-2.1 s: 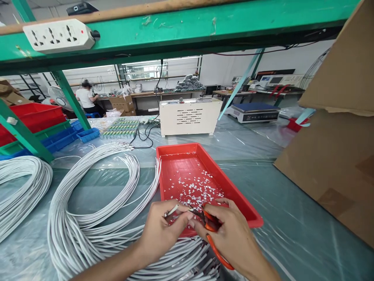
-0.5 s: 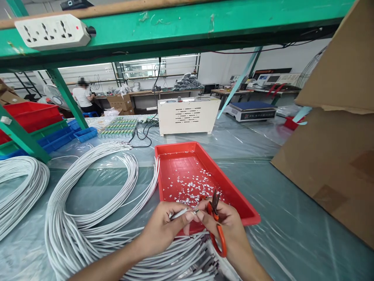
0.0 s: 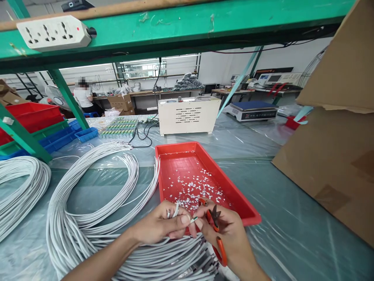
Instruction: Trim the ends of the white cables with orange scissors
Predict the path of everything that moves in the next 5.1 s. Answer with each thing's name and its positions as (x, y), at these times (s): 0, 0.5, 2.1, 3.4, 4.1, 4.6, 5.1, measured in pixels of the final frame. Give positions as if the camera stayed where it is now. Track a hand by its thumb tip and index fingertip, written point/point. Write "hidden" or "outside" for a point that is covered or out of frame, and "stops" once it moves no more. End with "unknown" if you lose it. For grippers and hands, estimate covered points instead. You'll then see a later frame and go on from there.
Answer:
orange-handled scissors: (215, 229) (208, 213) (205, 219) (205, 219) (205, 220) (205, 218) (205, 221)
small bunch of white cables: (181, 219) (177, 212) (182, 212) (171, 205) stops
left hand: (191, 217)/(197, 239) (188, 210)/(188, 233) (197, 218)/(200, 231) (187, 206)/(188, 215) (192, 210)/(188, 218) (186, 207)/(190, 216) (185, 204)/(189, 209)
right hand: (194, 222)/(195, 226) (203, 208)/(197, 204) (190, 213)/(191, 219) (189, 212)/(212, 226) (191, 215)/(214, 228) (194, 212)/(214, 227) (190, 216)/(210, 226)

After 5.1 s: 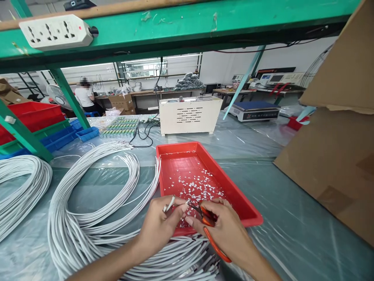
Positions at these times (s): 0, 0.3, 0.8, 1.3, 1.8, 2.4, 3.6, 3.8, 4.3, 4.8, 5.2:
orange-handled scissors: (207, 222) (214, 220) (207, 232) (218, 229) (218, 221) (216, 208) (209, 223) (209, 222) (208, 223) (207, 224) (219, 221)
small bunch of white cables: (172, 205) (173, 204) (177, 209) (186, 231) (177, 208) (182, 215) (174, 209) (174, 209) (172, 212) (174, 214) (179, 209)
left hand: (187, 204)/(191, 209) (191, 207)/(196, 218) (194, 216)/(196, 232) (191, 228)/(205, 235) (196, 215)/(195, 224) (199, 231)/(198, 214) (191, 210)/(199, 220) (192, 210)/(199, 221) (188, 212)/(191, 220) (186, 211)/(190, 213) (189, 205)/(195, 221)
right hand: (191, 216)/(212, 227) (211, 213)/(199, 209) (209, 221)/(205, 228) (212, 228)/(214, 237) (197, 220)/(201, 227) (212, 203)/(225, 216) (199, 214)/(218, 229) (199, 214)/(217, 227) (197, 215)/(218, 228) (196, 218)/(216, 230) (199, 210)/(200, 214)

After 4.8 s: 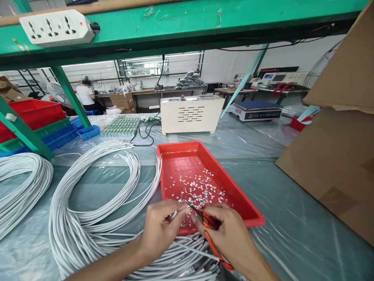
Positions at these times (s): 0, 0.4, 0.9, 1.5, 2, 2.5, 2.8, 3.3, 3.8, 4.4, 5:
orange-handled scissors: (208, 224) (221, 221) (219, 222) (218, 220) (217, 227) (223, 219) (214, 205) (216, 210) (209, 220) (209, 222) (209, 223)
small bunch of white cables: (176, 213) (181, 208) (186, 212) (187, 214) (189, 222) (187, 222) (189, 216) (180, 212) (187, 216) stops
left hand: (188, 211)/(192, 213) (191, 204)/(197, 221) (195, 212)/(197, 219) (197, 211)/(201, 227) (194, 216)/(197, 240) (196, 219)/(203, 237) (200, 224)/(202, 226) (188, 210)/(189, 226) (187, 207)/(194, 219) (189, 211)/(196, 226) (189, 214)/(188, 230)
right hand: (198, 217)/(218, 229) (201, 210)/(202, 213) (194, 214)/(193, 208) (196, 213)/(200, 218) (194, 219)/(190, 225) (207, 208)/(202, 208) (212, 201)/(220, 213) (205, 200)/(215, 210) (199, 215)/(217, 225) (201, 218)/(218, 226) (198, 216)/(217, 229)

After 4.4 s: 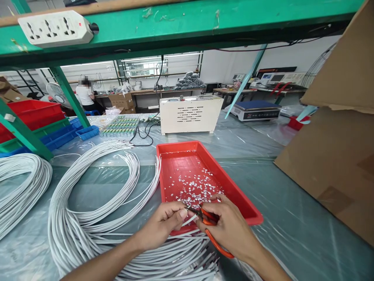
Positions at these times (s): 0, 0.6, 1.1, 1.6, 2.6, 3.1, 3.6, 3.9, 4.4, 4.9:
orange-handled scissors: (208, 221) (208, 222) (208, 222) (207, 222) (207, 229) (220, 227) (212, 216) stops
small bunch of white cables: (186, 216) (187, 216) (188, 217) (188, 217) (190, 222) (197, 232) (194, 225) (194, 224) (193, 222) (193, 221)
left hand: (188, 210)/(194, 225) (188, 213)/(186, 229) (190, 211)/(183, 233) (190, 212)/(190, 227) (190, 218)/(192, 231) unknown
right hand: (199, 217)/(217, 225) (196, 215)/(216, 228) (200, 216)/(217, 226) (201, 218)/(217, 229) (213, 219)/(203, 229) (204, 229)/(212, 235) (196, 217)/(201, 223) (195, 217)/(199, 223) (194, 218)/(200, 223) (194, 214)/(195, 219)

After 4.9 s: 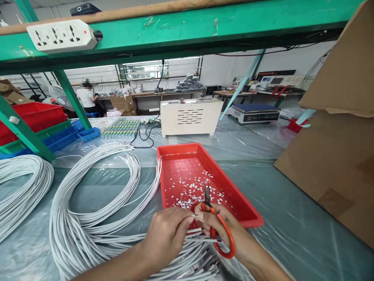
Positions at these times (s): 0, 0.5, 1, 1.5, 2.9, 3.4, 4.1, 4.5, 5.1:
orange-handled scissors: (212, 216) (213, 218) (217, 219) (214, 208) (209, 212) (207, 211) (210, 211) (207, 213) (206, 217)
small bunch of white cables: (193, 222) (193, 222) (187, 217) (183, 219) (194, 224) (194, 224) (182, 217) stops
left hand: (190, 220)/(198, 222) (197, 218)/(198, 230) (191, 211)/(194, 227) (189, 207)/(196, 222) (196, 223)/(200, 232) (196, 224)/(199, 233) (190, 208)/(191, 223) (190, 208)/(190, 222) (191, 210)/(189, 225)
right hand: (195, 215)/(196, 220) (196, 215)/(197, 218) (200, 210)/(204, 217) (204, 200)/(212, 209) (194, 214)/(197, 218) (191, 214)/(195, 218) (209, 202)/(214, 211) (207, 207)/(210, 214) (203, 208)/(209, 218)

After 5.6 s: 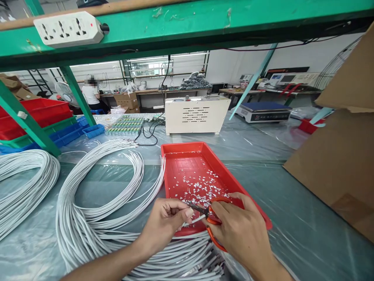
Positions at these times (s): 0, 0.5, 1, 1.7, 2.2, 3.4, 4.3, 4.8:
orange-handled scissors: (211, 217) (220, 212) (222, 222) (215, 219) (217, 214) (211, 218) (225, 231) (220, 218)
small bunch of white cables: (190, 216) (192, 211) (196, 218) (199, 227) (191, 212) (189, 210) (198, 223) (199, 227)
left hand: (197, 208)/(194, 225) (195, 208)/(194, 216) (202, 222)/(199, 227) (202, 232)/(207, 237) (200, 215)/(196, 221) (198, 213)/(194, 220) (204, 224)/(211, 241) (205, 228)/(206, 245)
right hand: (207, 209)/(215, 219) (215, 204)/(221, 214) (200, 212)/(203, 211) (196, 219)/(204, 222) (208, 208)/(218, 219) (210, 212)/(216, 222) (201, 222)/(204, 231) (202, 222)/(207, 226)

